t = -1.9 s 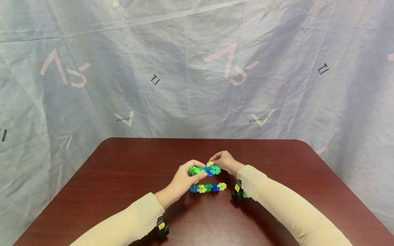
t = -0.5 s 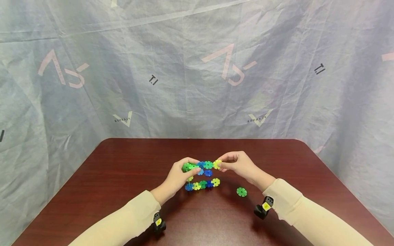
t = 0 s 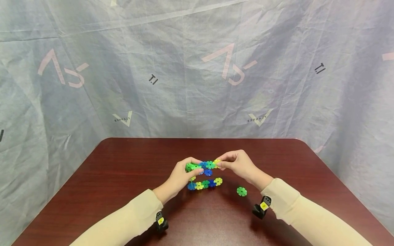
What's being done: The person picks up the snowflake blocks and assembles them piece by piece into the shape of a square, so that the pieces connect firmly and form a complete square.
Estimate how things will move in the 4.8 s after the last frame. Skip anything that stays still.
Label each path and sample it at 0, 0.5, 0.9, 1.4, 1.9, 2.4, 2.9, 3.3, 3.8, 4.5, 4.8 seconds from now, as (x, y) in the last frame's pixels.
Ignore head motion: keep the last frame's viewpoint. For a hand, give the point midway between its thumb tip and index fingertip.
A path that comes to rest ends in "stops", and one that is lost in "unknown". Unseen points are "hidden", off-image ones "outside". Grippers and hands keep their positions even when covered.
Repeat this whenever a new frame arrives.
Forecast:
multicolored snowflake block assembly: (202, 176) (201, 177) (202, 177) (200, 177) (200, 178) (202, 177) (208, 182) stops
yellow snowflake block: (217, 163) (216, 163) (214, 161) (207, 158) (198, 157) (193, 163) stops
green snowflake block: (242, 191) (242, 191) (242, 191) (242, 191) (241, 191) (242, 190) (229, 166) (210, 163) (203, 166) (199, 168) (198, 167)
left hand: (210, 166) (213, 164) (218, 161) (211, 159) (203, 159) (201, 166) stops
right hand: (223, 162) (222, 161) (221, 161) (235, 171) (246, 189) (247, 187) (235, 164) (218, 161) (211, 162) (208, 164) (207, 165)

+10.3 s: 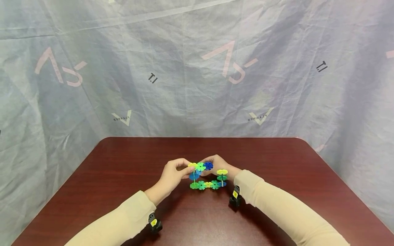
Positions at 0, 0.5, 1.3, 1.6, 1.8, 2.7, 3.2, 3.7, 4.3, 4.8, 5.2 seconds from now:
light blue snowflake block: (200, 173) (202, 174) (214, 161) (220, 164) (219, 166) (215, 168) stops
left hand: (202, 167) (202, 167) (202, 167) (202, 167) (203, 168) (216, 168) (215, 169) (213, 167) (214, 168) stops
right hand: (207, 169) (210, 170) (220, 158) (225, 160) (224, 162) (221, 164) (219, 164) (228, 167) stops

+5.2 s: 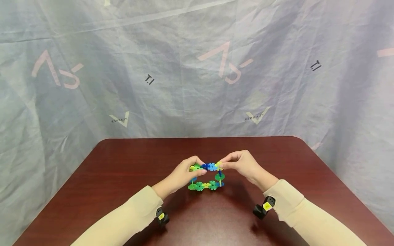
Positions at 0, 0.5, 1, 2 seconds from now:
multicolored snowflake block assembly: (206, 177) (205, 178) (205, 176) (204, 168)
yellow snowflake block: hidden (189, 170) (189, 169) (191, 155)
green snowflake block: (197, 167) (198, 170) (197, 168) (198, 156)
dark blue snowflake block: (206, 166) (205, 169) (205, 168) (204, 156)
light blue snowflake block: (212, 167) (213, 169) (212, 168) (210, 156)
left hand: (213, 169) (201, 168) (195, 173) (197, 164)

